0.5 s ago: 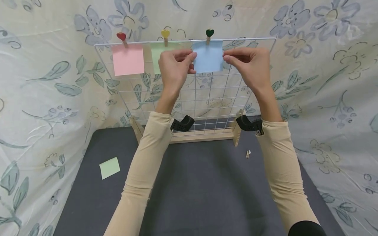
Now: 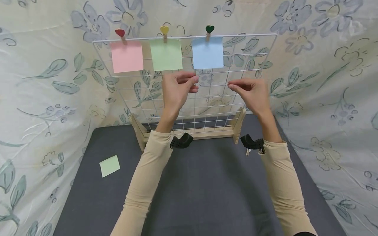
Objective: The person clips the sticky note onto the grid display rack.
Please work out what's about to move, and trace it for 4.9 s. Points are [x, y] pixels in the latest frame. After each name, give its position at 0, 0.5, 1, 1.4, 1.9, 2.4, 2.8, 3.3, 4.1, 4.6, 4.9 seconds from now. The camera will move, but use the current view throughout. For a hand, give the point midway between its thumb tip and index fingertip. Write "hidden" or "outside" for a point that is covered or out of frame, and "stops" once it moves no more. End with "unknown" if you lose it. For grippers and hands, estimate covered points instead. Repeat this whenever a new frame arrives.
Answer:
light green sticky note: [110, 166] [110, 166] [110, 166] [110, 166] [110, 166] [113, 162] [112, 163] [116, 165] [139, 156] [158, 147] [169, 143]
wooden clothespin with white heart: [248, 152] [248, 152] [248, 152] [248, 152] [248, 152] [247, 150] [246, 149] [246, 151] [247, 147] [245, 137] [244, 131]
left hand: [198, 76] [187, 109] [181, 124] [166, 137] [141, 157] [107, 167] [98, 165] [104, 166] [129, 156] [149, 145] [161, 141]
right hand: [231, 84] [235, 109] [240, 122] [246, 136] [256, 149] [252, 149] [249, 150] [249, 151] [248, 146] [246, 135] [244, 130]

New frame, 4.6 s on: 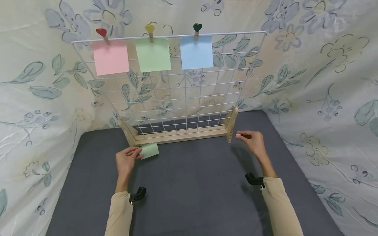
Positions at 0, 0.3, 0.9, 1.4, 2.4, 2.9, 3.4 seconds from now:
light green sticky note: [149, 151] [161, 147] [179, 138] [196, 126] [223, 92] [234, 77] [237, 55]
wooden clothespin with white heart: [238, 136] [237, 131] [236, 118] [240, 105] [249, 73] [256, 55] [265, 24]
left hand: [141, 148] [153, 144] [172, 134] [187, 120] [214, 82] [223, 68] [227, 45]
right hand: [238, 134] [237, 129] [237, 116] [240, 101] [250, 69] [256, 50] [267, 16]

